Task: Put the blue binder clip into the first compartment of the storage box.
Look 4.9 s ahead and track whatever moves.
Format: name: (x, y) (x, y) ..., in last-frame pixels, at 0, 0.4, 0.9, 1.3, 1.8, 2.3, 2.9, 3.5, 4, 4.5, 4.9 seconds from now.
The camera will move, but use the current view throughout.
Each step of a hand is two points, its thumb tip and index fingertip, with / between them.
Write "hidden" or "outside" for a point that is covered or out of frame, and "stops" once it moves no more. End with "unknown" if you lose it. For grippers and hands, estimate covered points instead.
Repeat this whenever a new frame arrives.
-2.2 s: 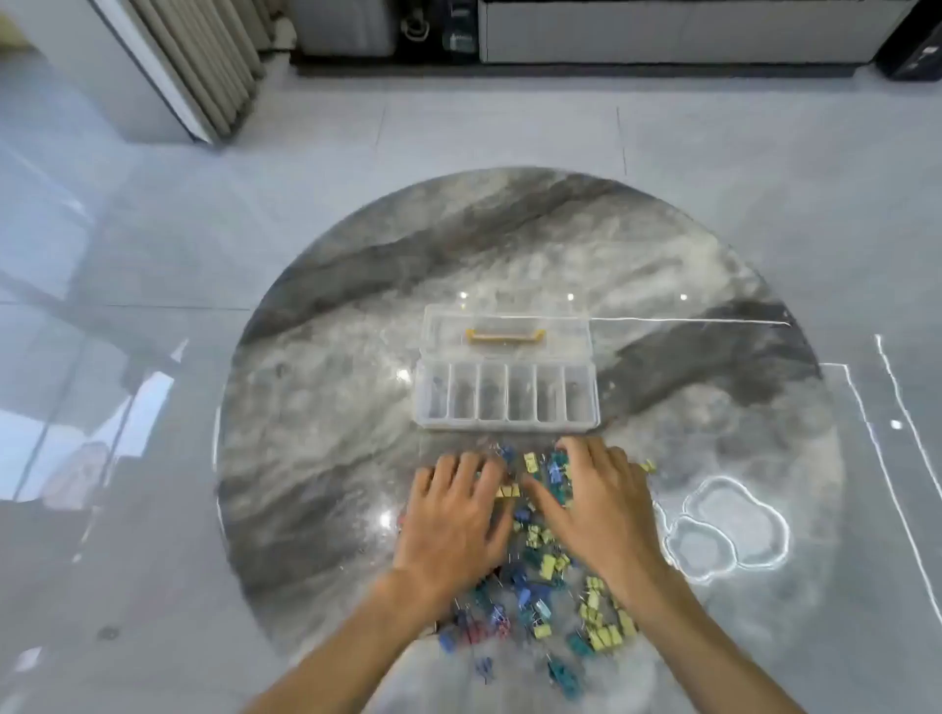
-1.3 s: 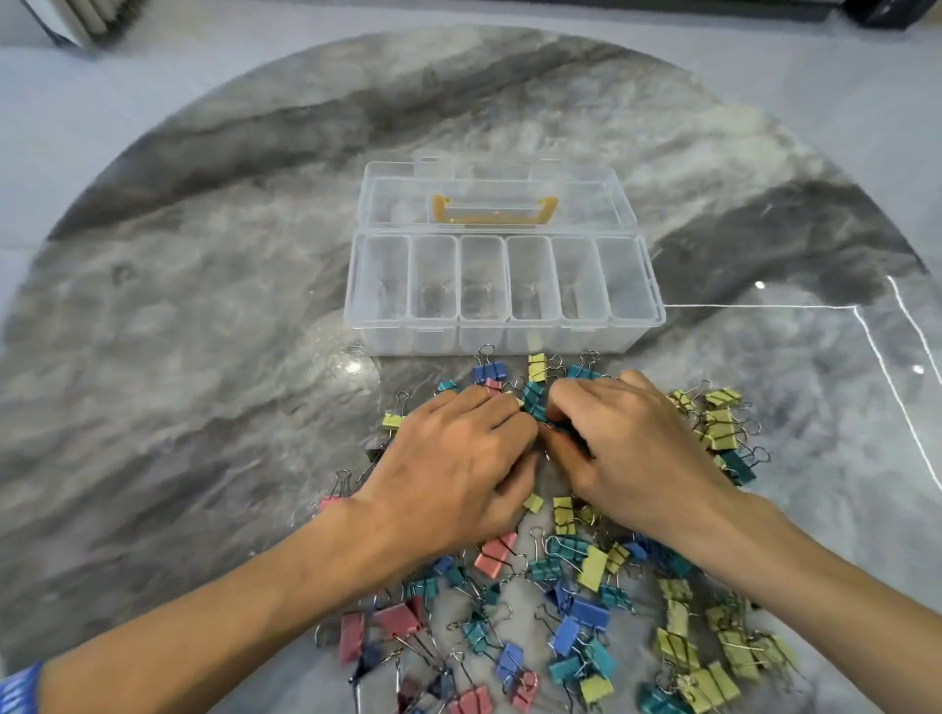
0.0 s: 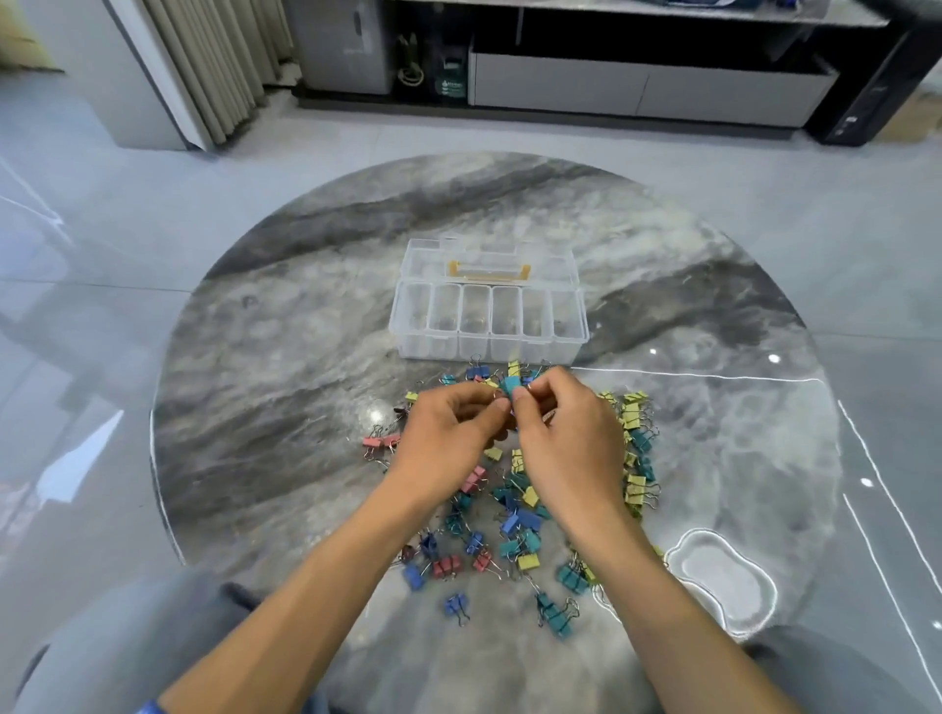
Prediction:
clear plastic storage box: (489, 302) (489, 302) (489, 302) (489, 302) (489, 302) (518, 311) (542, 326) stops
teal-blue binder clip: (509, 387) (474, 407) (482, 390) (484, 382) (516, 378) (523, 377) (523, 381) (500, 342) (467, 328) (472, 334) (472, 334)
left hand: (503, 401)/(516, 404) (466, 413)/(488, 412) (495, 394)/(503, 388) (506, 389)/(507, 385) (451, 326)/(445, 314) (432, 331)/(441, 311) (454, 317)/(468, 312) (455, 358)/(464, 345) (448, 357)/(450, 351) (456, 347)/(451, 345) (458, 350)/(451, 346)
right hand: (519, 384)/(522, 405) (505, 409)/(491, 417) (507, 389)/(495, 404) (511, 381)/(505, 375) (555, 371)/(547, 370) (560, 371)/(553, 369) (558, 373)/(550, 373) (523, 325)/(516, 321) (470, 302)/(470, 309) (481, 296)/(489, 292) (578, 366)/(573, 364)

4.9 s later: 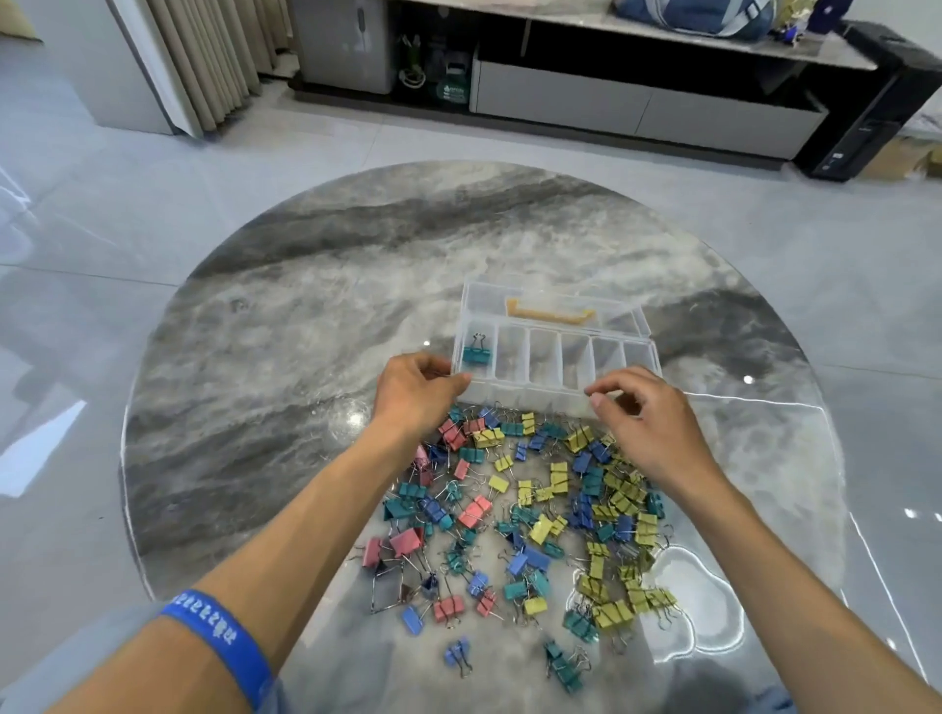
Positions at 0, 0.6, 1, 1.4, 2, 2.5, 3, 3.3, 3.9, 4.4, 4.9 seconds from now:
teal-blue binder clip: hidden hidden hidden (542, 447) (518, 430) (523, 414) (502, 386) (477, 349) (470, 346) (487, 343) (476, 358)
left hand: (465, 374)/(458, 369) (488, 415)/(490, 411) (494, 414)/(499, 412) (526, 441)/(531, 429) (524, 447)/(527, 434) (551, 435)/(546, 416) (530, 393)/(515, 385) (426, 306)/(406, 282) (404, 299)/(402, 290) (416, 305)/(415, 296) (421, 312)/(419, 301)
right hand: (592, 397)/(586, 395) (618, 484)/(616, 481) (595, 486)/(599, 479) (558, 456)/(556, 447) (532, 445)/(532, 447) (547, 417)/(558, 405) (544, 386)/(541, 383) (493, 321)/(494, 327) (488, 313)/(490, 322) (498, 318)/(501, 325) (493, 344)/(491, 355)

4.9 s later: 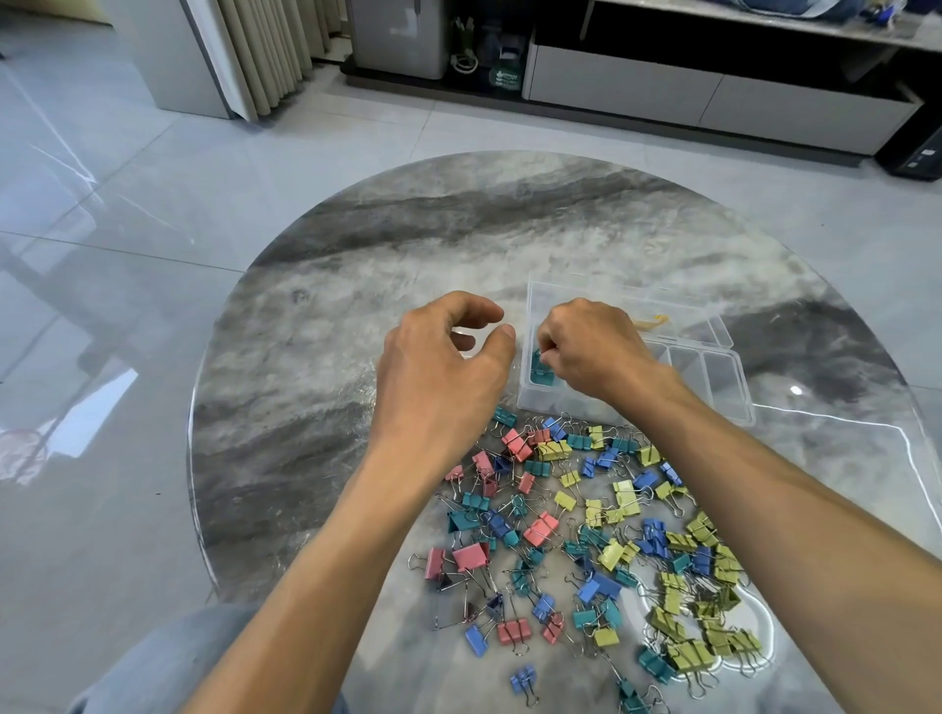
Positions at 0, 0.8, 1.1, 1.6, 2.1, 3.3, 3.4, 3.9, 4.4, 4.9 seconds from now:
teal-blue binder clip: (464, 520) (464, 520) (464, 520) (464, 520) (464, 520) (605, 418) (597, 417) (602, 437) (585, 407) (568, 354)
left hand: (508, 320)/(504, 307) (483, 406)/(481, 414) (518, 421)/(524, 421) (497, 426)/(515, 411) (473, 491)/(459, 487) (603, 418)/(598, 410) (605, 424)/(599, 410) (638, 434)/(585, 432) (604, 413)/(610, 416) (510, 353)/(516, 331)
right hand: (561, 350)/(559, 361) (579, 430)/(578, 427) (598, 498)/(603, 503) (606, 475)/(610, 479) (585, 495)/(594, 500) (586, 452)/(581, 434) (590, 449)/(582, 433) (606, 445)/(593, 437) (645, 411)/(631, 414) (597, 337)/(594, 336)

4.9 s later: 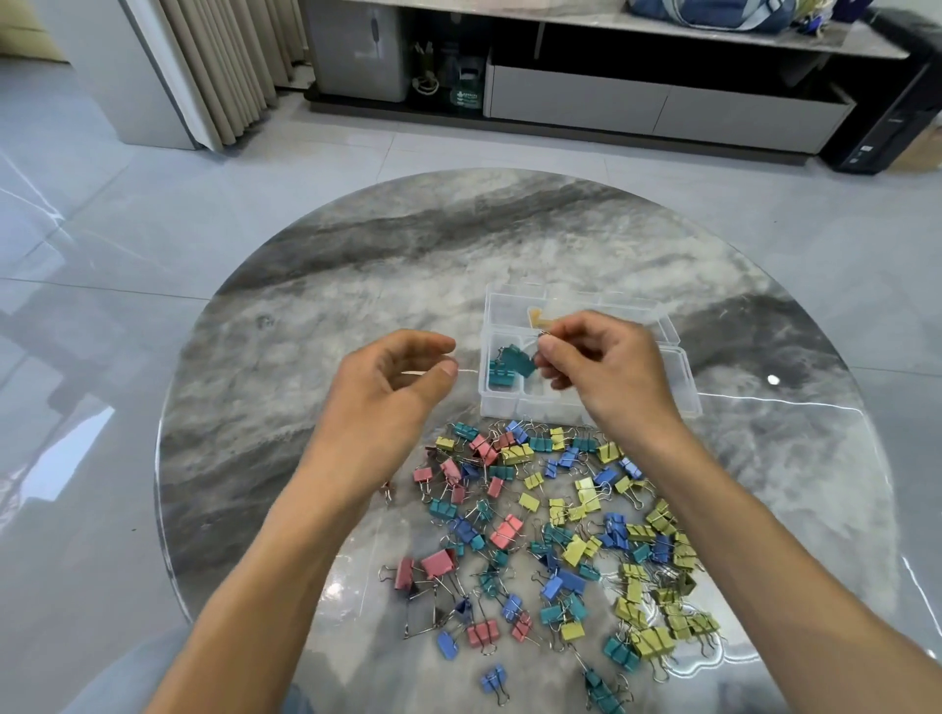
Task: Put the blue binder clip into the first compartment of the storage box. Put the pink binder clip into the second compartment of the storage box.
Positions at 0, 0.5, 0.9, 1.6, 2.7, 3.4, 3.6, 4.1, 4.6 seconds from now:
left hand: (451, 364)/(456, 343) (436, 343)/(439, 331) (434, 344)/(438, 333) (479, 497)/(475, 477) (461, 557)/(458, 528) (442, 520)/(445, 482) (440, 518)/(446, 483) (422, 490)/(441, 477) (401, 476)/(430, 439)
right hand: (540, 344)/(536, 343) (502, 350)/(503, 354) (500, 354)/(502, 361) (588, 518)/(584, 513) (602, 571)/(601, 574) (579, 545)/(585, 548) (576, 549)/(582, 553) (567, 549)/(573, 552) (559, 541)/(565, 545)

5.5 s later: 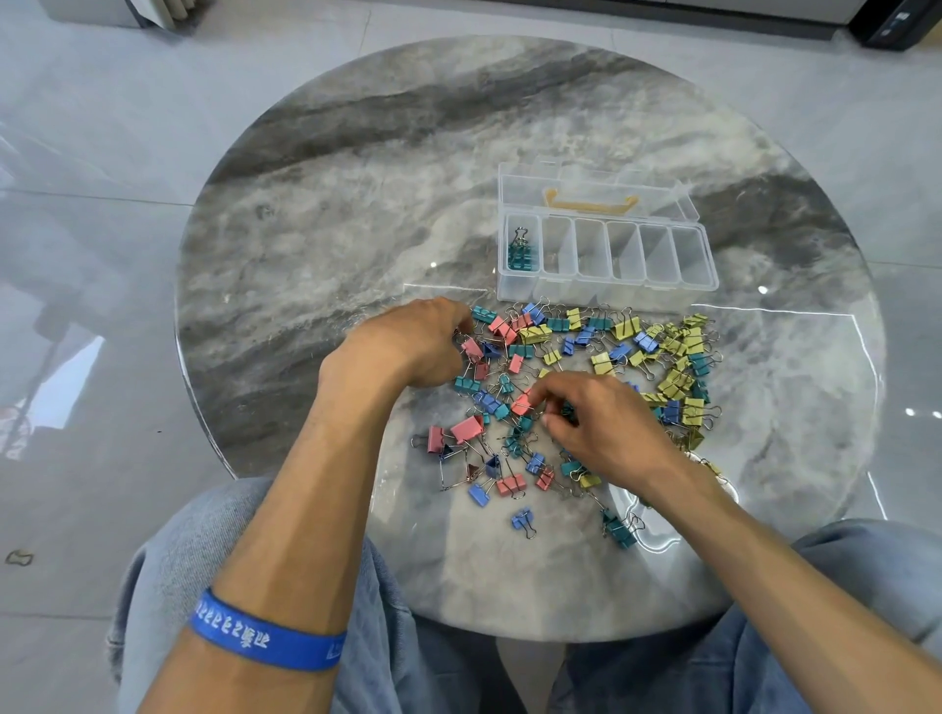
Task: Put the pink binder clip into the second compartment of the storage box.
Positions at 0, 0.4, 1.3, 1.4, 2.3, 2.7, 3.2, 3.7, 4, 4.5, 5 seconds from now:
pink binder clip: (523, 403) (526, 400) (530, 362) (537, 360) (575, 333) (586, 348) (576, 341) (570, 342) (598, 249) (551, 249) (552, 258)
left hand: (448, 360)/(474, 325) (484, 377)/(506, 342) (544, 371)/(535, 356) (547, 370)/(546, 352) (595, 337)/(596, 345) (591, 347)/(593, 334) (583, 357)/(591, 326) (581, 347)/(589, 326) (551, 307)/(553, 281) (469, 250)/(491, 243) (464, 271)/(498, 272)
right hand: (547, 412)/(529, 403) (539, 395)/(536, 390) (542, 374)/(545, 370) (544, 371)/(548, 369) (593, 329)/(596, 331) (600, 321)/(600, 321) (613, 315)/(610, 318) (608, 319)/(603, 316) (635, 239)/(632, 233) (563, 228)/(564, 231) (484, 401)/(489, 384)

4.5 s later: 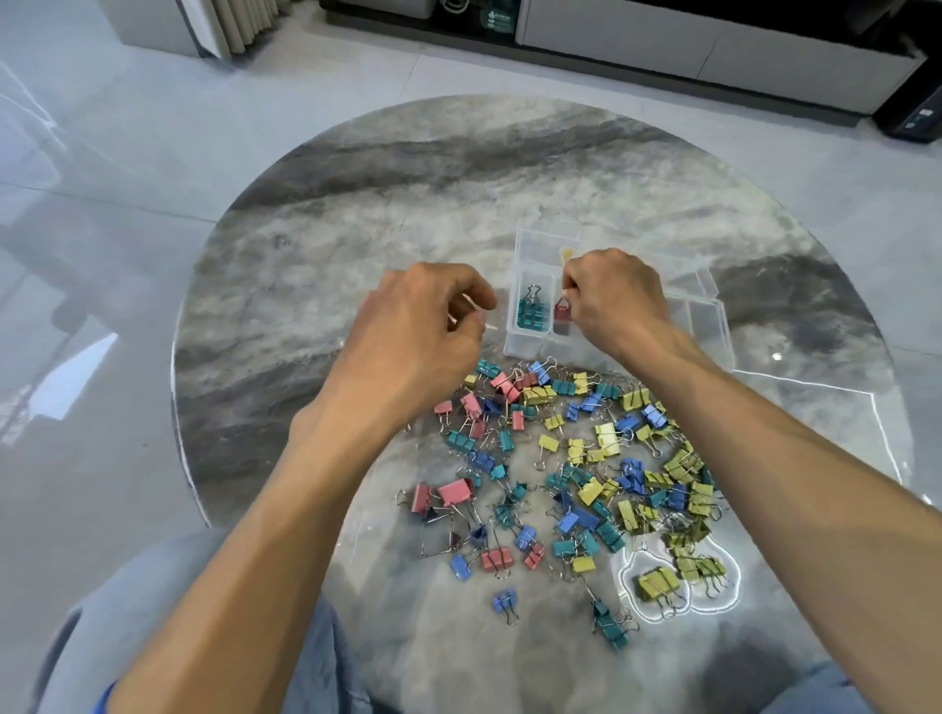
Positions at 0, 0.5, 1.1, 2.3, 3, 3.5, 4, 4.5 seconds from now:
pink binder clip: (455, 492) (455, 492) (506, 453) (621, 376) (601, 345) (574, 309) (565, 319) (578, 322)
left hand: (475, 311)/(498, 305) (467, 333)/(503, 335) (489, 360)/(523, 362) (617, 400)/(632, 382) (597, 374)/(599, 367) (515, 289)/(526, 283) (517, 306)/(528, 290) (533, 330)/(545, 318)
right hand: (576, 291)/(577, 294) (474, 471)/(481, 450) (505, 459)/(504, 444) (610, 405)/(578, 375) (637, 377)/(633, 372) (585, 281)/(586, 288) (568, 296)/(574, 297) (649, 414)/(647, 395)

